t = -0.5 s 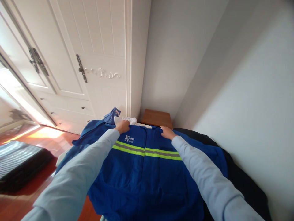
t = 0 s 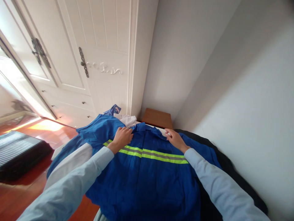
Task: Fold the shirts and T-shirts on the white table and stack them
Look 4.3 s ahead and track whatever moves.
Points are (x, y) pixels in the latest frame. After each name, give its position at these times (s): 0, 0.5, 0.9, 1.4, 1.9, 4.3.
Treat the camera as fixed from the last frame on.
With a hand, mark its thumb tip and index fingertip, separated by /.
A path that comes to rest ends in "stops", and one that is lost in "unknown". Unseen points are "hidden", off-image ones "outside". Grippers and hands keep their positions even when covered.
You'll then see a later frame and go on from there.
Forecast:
left hand: (133, 134)/(131, 133) (133, 127)/(135, 126) (135, 121)/(135, 118) (93, 121)/(88, 125) (79, 122)/(75, 119) (143, 161)/(142, 148)
right hand: (166, 134)/(163, 130) (161, 134)/(161, 135) (166, 128)/(165, 124) (194, 140)/(198, 139) (207, 144)/(207, 141) (212, 163)/(214, 161)

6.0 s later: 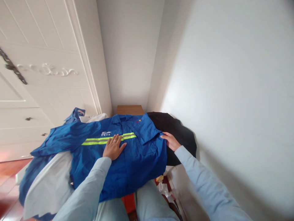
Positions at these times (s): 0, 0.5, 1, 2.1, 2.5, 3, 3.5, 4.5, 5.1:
right hand: (160, 137)/(160, 134) (162, 186)/(162, 180) unknown

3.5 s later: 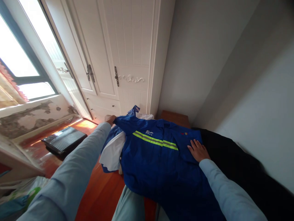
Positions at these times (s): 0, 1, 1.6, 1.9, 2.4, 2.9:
right hand: (189, 146)/(191, 141) (162, 129)/(158, 124) (149, 121)/(147, 122) (149, 123)/(143, 123) (151, 120)/(148, 118) (152, 117)/(151, 117)

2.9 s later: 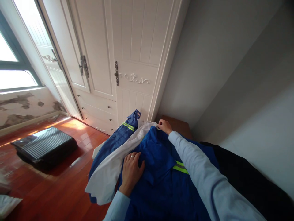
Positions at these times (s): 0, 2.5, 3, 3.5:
blue work shirt with reflective stripe: (169, 181) (167, 185) (167, 185) (167, 192)
left hand: (142, 160)/(141, 153) (129, 212)/(127, 211) (127, 208)/(125, 204) (116, 208)/(115, 213)
right hand: (157, 126)/(156, 126) outside outside outside

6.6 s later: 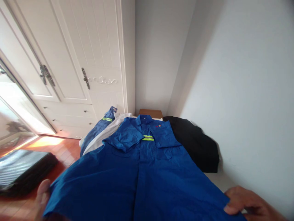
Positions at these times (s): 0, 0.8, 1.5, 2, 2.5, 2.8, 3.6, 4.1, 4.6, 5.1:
blue work shirt with reflective stripe: (142, 167) (148, 127) (146, 137) (145, 137) (146, 136) (143, 135) (143, 132) (143, 131) (141, 131) (144, 134)
left hand: (53, 185)/(49, 175) (115, 104)/(115, 102) (132, 120)/(131, 116) (120, 118)/(119, 117) (121, 112)/(121, 111) (141, 122)/(141, 118) (135, 129)/(134, 122) (126, 142)/(127, 135) (119, 146)/(121, 144) (106, 145)/(102, 141)
right hand: (239, 219)/(227, 208) (176, 111)/(177, 111) (161, 121)/(161, 116) (166, 119)/(167, 116) (166, 117)/(167, 115) (144, 123)/(143, 118) (150, 132)/(150, 125) (178, 149)/(175, 142) (170, 149)/(168, 142) (142, 186)/(138, 181)

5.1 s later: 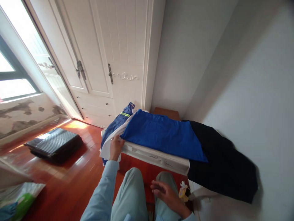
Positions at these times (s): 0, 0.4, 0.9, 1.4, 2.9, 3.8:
left hand: (123, 140)/(120, 135) (124, 138)/(123, 132) (125, 136)/(125, 133) (120, 134)/(120, 134) (153, 149)/(153, 148) (163, 149)/(163, 148)
right hand: (156, 191)/(151, 183) (170, 176)/(166, 172) (171, 147)/(170, 144) (173, 147)/(172, 145) (183, 157)/(181, 155) (199, 160)/(191, 158)

